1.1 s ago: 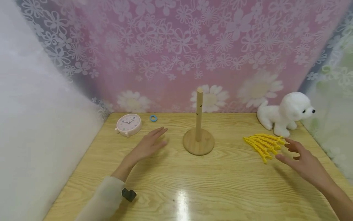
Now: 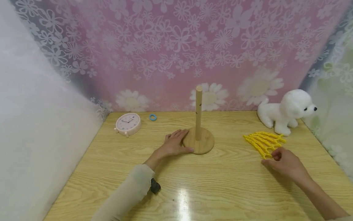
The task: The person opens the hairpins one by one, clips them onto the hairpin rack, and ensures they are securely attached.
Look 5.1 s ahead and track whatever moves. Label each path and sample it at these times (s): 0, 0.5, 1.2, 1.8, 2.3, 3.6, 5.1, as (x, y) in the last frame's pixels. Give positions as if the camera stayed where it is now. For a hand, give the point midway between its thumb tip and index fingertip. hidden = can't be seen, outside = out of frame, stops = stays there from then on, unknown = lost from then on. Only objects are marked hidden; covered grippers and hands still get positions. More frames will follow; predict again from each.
yellow hair clip: (259, 149) (259, 151) (247, 138) (247, 134) (247, 135) (231, 132) (202, 135)
right hand: (270, 157) (271, 156) (257, 145) (256, 140) (258, 137) (241, 133) (212, 134)

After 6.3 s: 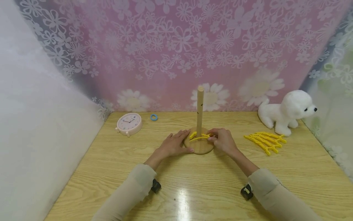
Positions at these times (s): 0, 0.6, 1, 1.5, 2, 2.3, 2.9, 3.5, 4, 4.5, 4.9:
yellow hair clip: (262, 145) (262, 145) (262, 145) (262, 145) (262, 145) (262, 145) (262, 145) (258, 145) stops
right hand: (211, 136) (211, 137) (217, 135) (231, 138) (250, 142) (261, 143) (270, 150) (268, 152) (264, 152) (266, 150) (266, 146)

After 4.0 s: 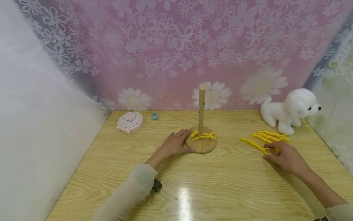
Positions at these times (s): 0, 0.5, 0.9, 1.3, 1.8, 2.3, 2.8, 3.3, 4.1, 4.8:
yellow hair clip: (258, 146) (259, 145) (259, 144) (256, 141) (248, 139) (240, 137) (228, 132) (215, 130) (204, 131) (202, 132)
right hand: (266, 152) (268, 149) (268, 145) (266, 145) (260, 141) (252, 138) (239, 132) (227, 130) (215, 130) (213, 131)

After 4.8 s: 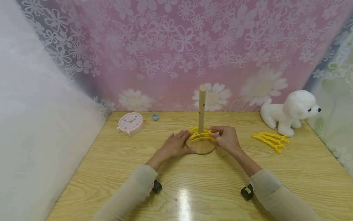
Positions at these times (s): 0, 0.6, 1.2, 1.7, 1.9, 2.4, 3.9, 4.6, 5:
yellow hair clip: (269, 143) (269, 143) (269, 143) (269, 143) (269, 143) hidden (262, 145) stops
right hand: (213, 132) (213, 133) (213, 131) (218, 132) (223, 134) (243, 137) (271, 150) (272, 148) (271, 145)

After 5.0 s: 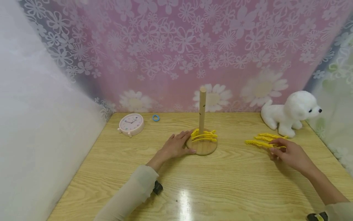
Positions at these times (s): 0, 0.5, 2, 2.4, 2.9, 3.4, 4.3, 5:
yellow hair clip: (261, 144) (254, 136) (222, 129) (214, 128) (206, 128) stops
right hand: (272, 146) (265, 139) (235, 129) (226, 128) (219, 129) (217, 129) (215, 130) (214, 129)

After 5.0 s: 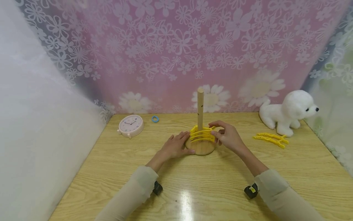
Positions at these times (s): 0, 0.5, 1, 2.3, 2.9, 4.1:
yellow hair clip: (271, 140) (271, 140) (271, 140) (270, 140) (267, 140) (261, 138)
right hand: (213, 129) (218, 132) (228, 134) (281, 144) (278, 145) (272, 141)

